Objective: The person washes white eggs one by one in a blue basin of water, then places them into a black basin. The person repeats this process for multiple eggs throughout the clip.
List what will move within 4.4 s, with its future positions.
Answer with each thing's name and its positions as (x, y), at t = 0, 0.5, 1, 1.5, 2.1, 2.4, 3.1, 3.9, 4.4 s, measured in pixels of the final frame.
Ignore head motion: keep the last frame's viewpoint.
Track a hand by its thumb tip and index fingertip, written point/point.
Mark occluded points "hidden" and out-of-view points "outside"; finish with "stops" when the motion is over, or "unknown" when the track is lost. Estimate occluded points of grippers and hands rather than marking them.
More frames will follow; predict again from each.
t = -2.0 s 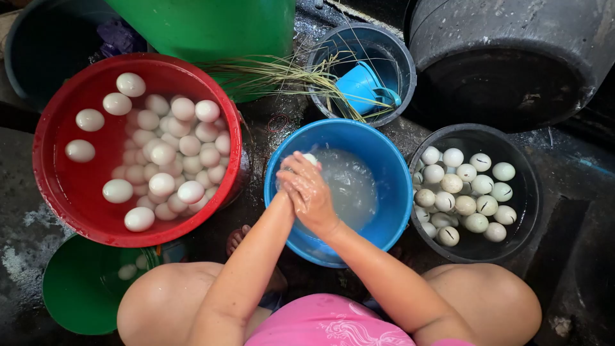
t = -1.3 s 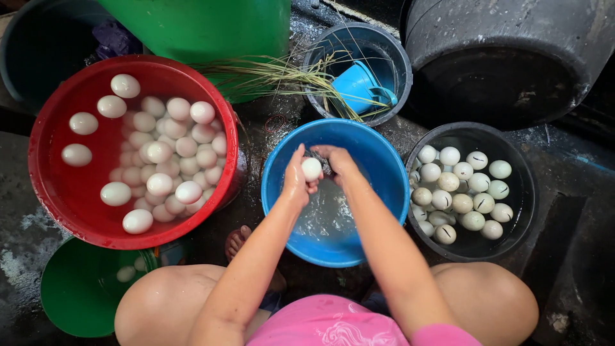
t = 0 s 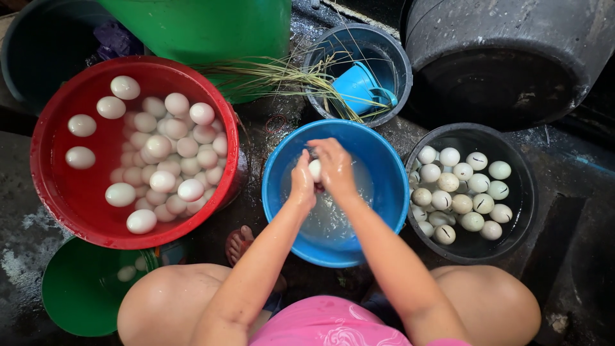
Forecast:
dark steel wool scrubber: (314, 155) (317, 154) (332, 172) (331, 174) (329, 175) (329, 176) (332, 174) (337, 173) hidden
left hand: (302, 151)/(318, 160) (299, 150)/(314, 157) (305, 155)/(315, 155) (292, 152)/(304, 152) (292, 150)/(311, 152) (305, 149)/(308, 156) (303, 156)/(314, 158) (310, 150)/(312, 157) (295, 157)/(308, 158)
right hand: (317, 155)/(309, 149) (323, 150)/(313, 143) (332, 158)/(325, 155) (294, 171)/(291, 165) (311, 167)/(305, 161) (329, 165)/(323, 163) (312, 147)/(304, 144) (333, 162)/(336, 162) (296, 176)/(287, 163)

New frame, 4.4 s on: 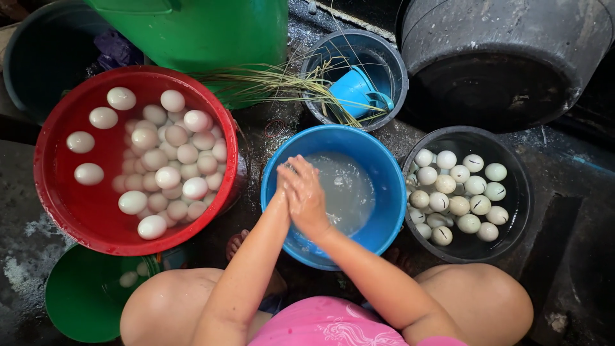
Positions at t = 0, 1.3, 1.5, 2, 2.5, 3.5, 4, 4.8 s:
white egg: hidden (306, 167) (307, 180) (311, 182) (304, 177) (308, 177) (323, 178) hidden
dark steel wool scrubber: hidden hidden (307, 156) (318, 165) (325, 170) (331, 168) (336, 167) hidden
left hand: (292, 160)/(306, 161) (296, 157)/(304, 161) (306, 164)/(311, 168) (308, 168)/(316, 172) (298, 165)/(308, 167) (302, 162)/(313, 164) (335, 177)/(323, 170) (249, 131)/(249, 130)
right hand: (292, 180)/(284, 167) (291, 183)/(290, 172) (308, 156)/(300, 152) (308, 156)/(301, 150) (325, 162)/(325, 159) (318, 151)/(312, 145) (336, 171)/(330, 155) (347, 158)/(336, 144)

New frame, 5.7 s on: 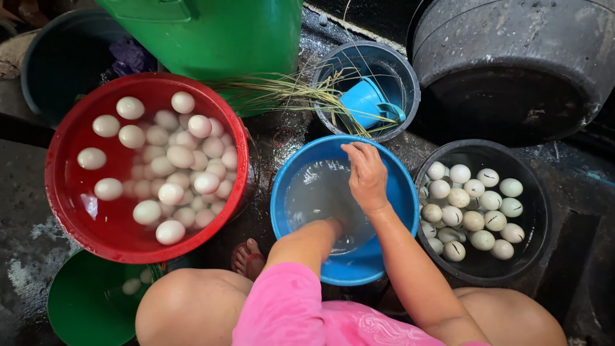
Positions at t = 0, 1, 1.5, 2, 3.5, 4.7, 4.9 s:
dark steel wool scrubber: hidden (348, 186) (329, 179) hidden (324, 181) (310, 183) (313, 180)
left hand: (337, 215)/(339, 207) (320, 177)/(330, 186) (328, 186)/(338, 190) (320, 181)/(332, 179) (317, 173)/(332, 174) (300, 173)/(313, 175) (306, 176)/(321, 173)
right hand: (351, 157)/(345, 146) (349, 167)/(343, 168) (328, 173)/(319, 170) (327, 175)/(324, 164) (331, 184)/(319, 170) (322, 179)/(318, 175) (315, 183)/(309, 175)

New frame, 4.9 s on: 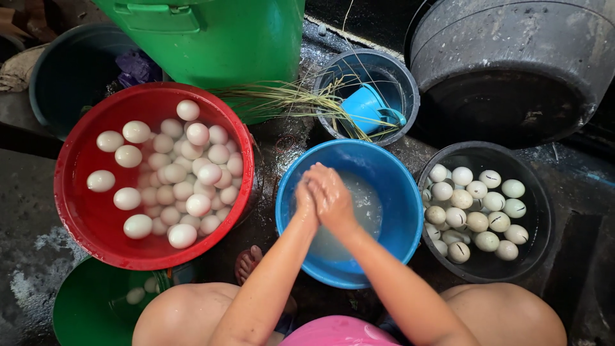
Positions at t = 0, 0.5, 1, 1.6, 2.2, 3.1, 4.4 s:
cream-white egg: hidden hidden (334, 184) (326, 178) (319, 172) hidden (317, 174)
dark steel wool scrubber: (315, 178) (323, 170) (331, 162) (345, 181) hidden hidden hidden
left hand: (308, 175)/(322, 171) (323, 177)/(336, 176) (328, 167)/(335, 173) (323, 162)/(329, 169) (305, 169)/(318, 166) (321, 169)/(332, 170) (304, 170)/(316, 169)
right hand: (317, 179)/(311, 172) (330, 164)/(322, 156) (336, 160)/(327, 156) (345, 172)/(338, 169) (312, 184)/(308, 173) (325, 178)/(317, 166) (309, 180)/(308, 172)

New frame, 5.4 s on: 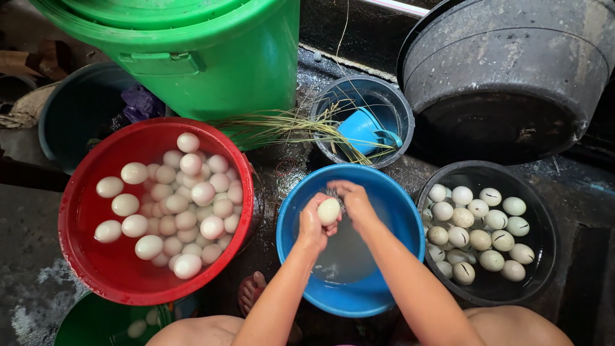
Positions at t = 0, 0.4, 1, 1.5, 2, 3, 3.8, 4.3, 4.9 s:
cream-white egg: (329, 211) (315, 207) (325, 216) (335, 218) (330, 215) (321, 209) (321, 210) (320, 211) (312, 206)
dark steel wool scrubber: (335, 195) (335, 194) (334, 193) (333, 193) (339, 196) (348, 202) (331, 197) (317, 192) (337, 190)
left hand: (322, 196)/(331, 202) (305, 195)/(320, 200) (318, 204)/(329, 205) (335, 200)/(343, 207) (308, 203)/(322, 197) (315, 196)/(327, 193) (319, 200)/(328, 202) (317, 197)/(324, 203) (302, 188)/(313, 194)
right hand: (338, 194)/(328, 188) (356, 198)/(347, 195) (323, 192)/(315, 191) (341, 189)/(331, 185) (311, 216)/(303, 204) (348, 184)/(344, 184) (314, 214)/(306, 205) (327, 193)/(319, 189) (341, 176)/(333, 178)

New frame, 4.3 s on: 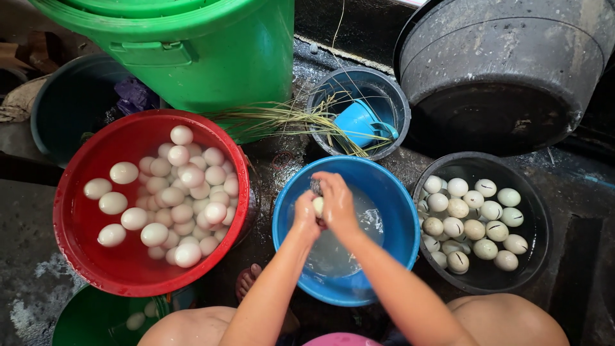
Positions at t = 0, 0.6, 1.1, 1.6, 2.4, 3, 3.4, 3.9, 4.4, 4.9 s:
cream-white egg: (319, 206) (311, 201) (316, 206) (321, 197) (319, 206) (318, 205) (317, 205) (315, 204) (315, 193) (321, 198)
dark steel wool scrubber: (316, 186) (336, 184) (338, 190) (340, 196) hidden hidden hidden (341, 193) hidden hidden
left hand: (316, 192)/(323, 198) (300, 182)/(312, 189) (313, 196)/(319, 196) (308, 191)/(318, 185) (313, 192)/(323, 198) (313, 193)/(326, 194) (316, 194)/(325, 193) (311, 187)/(326, 196) (309, 181)/(323, 184) (310, 183)/(318, 183)
right hand: (326, 188)/(318, 183) (339, 171)/(331, 173) (316, 184)/(309, 183) (342, 183)/(338, 183) (312, 186)/(309, 183) (317, 182)/(311, 179) (314, 193)/(309, 189) (339, 179)/(335, 180) (356, 191)/(353, 192) (316, 188)/(308, 181)

